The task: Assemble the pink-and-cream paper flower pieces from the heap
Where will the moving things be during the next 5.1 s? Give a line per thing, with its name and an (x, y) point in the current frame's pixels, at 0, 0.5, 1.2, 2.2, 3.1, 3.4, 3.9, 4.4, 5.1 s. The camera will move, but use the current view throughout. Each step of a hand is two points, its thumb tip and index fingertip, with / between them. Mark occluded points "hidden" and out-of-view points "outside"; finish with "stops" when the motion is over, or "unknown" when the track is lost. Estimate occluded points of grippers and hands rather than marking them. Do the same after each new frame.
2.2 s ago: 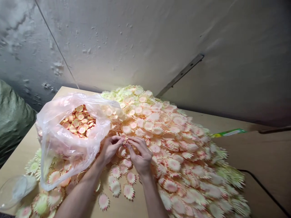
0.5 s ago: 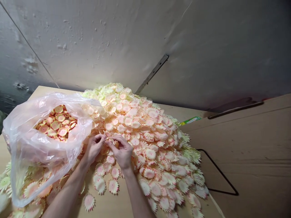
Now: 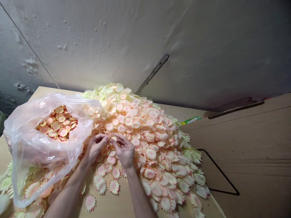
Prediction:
left hand: (109, 136)/(109, 140) (111, 138)/(110, 137) (109, 138)/(109, 139) (112, 140)/(111, 137) (115, 145)/(111, 139) (110, 137)/(108, 138) (108, 136)/(108, 137) (107, 137)/(108, 136) (107, 137)/(108, 132)
right hand: (111, 139)/(112, 136) (114, 138)/(112, 134) (112, 140)/(112, 137) (112, 139)/(113, 139) (112, 138)/(112, 138) (112, 139)/(112, 134) (114, 139)/(112, 135) (110, 141)/(106, 135) (110, 141)/(108, 134)

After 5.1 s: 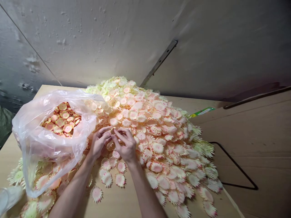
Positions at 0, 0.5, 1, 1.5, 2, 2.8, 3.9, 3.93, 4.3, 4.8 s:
small stack of pink-and-cream paper flowers: (113, 130) (114, 131) (112, 132) (110, 136) (108, 136) (105, 128) (105, 128) (106, 128) (115, 130) (114, 130)
pink-and-cream paper flower piece: hidden hidden hidden hidden (111, 135) (110, 131) (119, 126) (118, 127) hidden hidden
left hand: (111, 133)/(111, 128) (113, 133)/(113, 130) (111, 131)/(110, 133) (111, 132)/(109, 133) (113, 135)/(111, 136) (106, 126)/(106, 129) (106, 125)/(110, 131) (107, 126)/(110, 130) (112, 128)/(114, 130) (112, 128)/(111, 129)
right hand: (114, 136)/(112, 129) (117, 135)/(113, 133) (117, 135)/(113, 135) (114, 144)/(110, 140) (116, 148)/(112, 145) (111, 136)/(113, 141) (120, 129)/(119, 123) (117, 130)/(117, 124) (115, 132)/(113, 127) (117, 133)/(114, 130)

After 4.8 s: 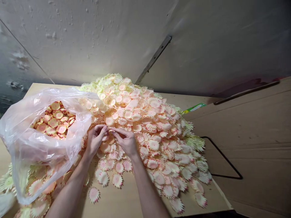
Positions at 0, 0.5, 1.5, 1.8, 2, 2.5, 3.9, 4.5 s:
left hand: (108, 128)/(107, 128) (114, 137)/(109, 133) (109, 130)/(107, 129) (108, 129)/(106, 132) (109, 131)/(106, 132) (110, 133)/(110, 132) (106, 129)/(106, 129) (109, 131)/(111, 130)
right hand: (113, 133)/(110, 129) (111, 132)/(111, 131) (112, 131)/(112, 130) (110, 133)/(111, 131) (107, 137)/(109, 131) (112, 131)/(112, 129) (113, 131)/(113, 129) (114, 130)/(111, 137)

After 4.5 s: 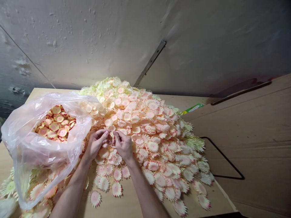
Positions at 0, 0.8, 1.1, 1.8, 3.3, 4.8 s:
small stack of pink-and-cream paper flowers: (111, 131) (109, 133) (110, 132) (105, 135) (106, 127) (112, 132)
pink-and-cream paper flower piece: hidden hidden hidden (108, 137) (113, 130) hidden
left hand: (109, 133)/(111, 133) (109, 134)/(107, 135) (110, 133)/(106, 135) (107, 131)/(105, 135) (104, 129)/(101, 128) (112, 135)/(111, 134)
right hand: (113, 132)/(111, 139) (113, 134)/(111, 131) (115, 134)/(111, 134) (111, 151)/(107, 148) (115, 133)/(116, 129) (111, 132)/(111, 140)

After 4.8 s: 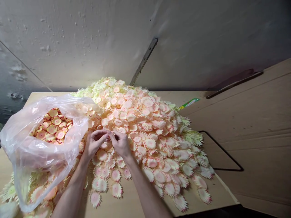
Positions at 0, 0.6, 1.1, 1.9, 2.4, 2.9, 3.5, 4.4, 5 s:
left hand: (109, 136)/(109, 134) (104, 133)/(102, 131) (106, 134)/(105, 131) (107, 135)/(105, 132) (107, 134)/(104, 132) (108, 134)/(107, 132) (109, 136)/(105, 133) (108, 136)/(108, 133) (112, 136)/(106, 135)
right hand: (108, 132)/(109, 140) (108, 135)/(105, 134) (110, 133)/(107, 132) (110, 133)/(106, 134) (110, 134)/(106, 134) (112, 133)/(110, 135) (112, 130)/(111, 134) (116, 128)/(113, 129) (116, 127)/(115, 132)

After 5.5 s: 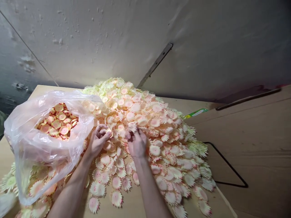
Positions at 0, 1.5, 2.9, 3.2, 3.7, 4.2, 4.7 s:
left hand: (110, 133)/(106, 130) (113, 134)/(112, 131) (110, 131)/(109, 133) (111, 133)/(111, 133) (110, 131)/(114, 134) (113, 133)/(112, 135) (111, 133)/(110, 136)
right hand: (135, 125)/(135, 129) (114, 132)/(112, 138) (113, 135)/(112, 130) (112, 134)/(109, 133) (115, 133)/(111, 131) (115, 134)/(111, 133) (120, 132)/(116, 133)

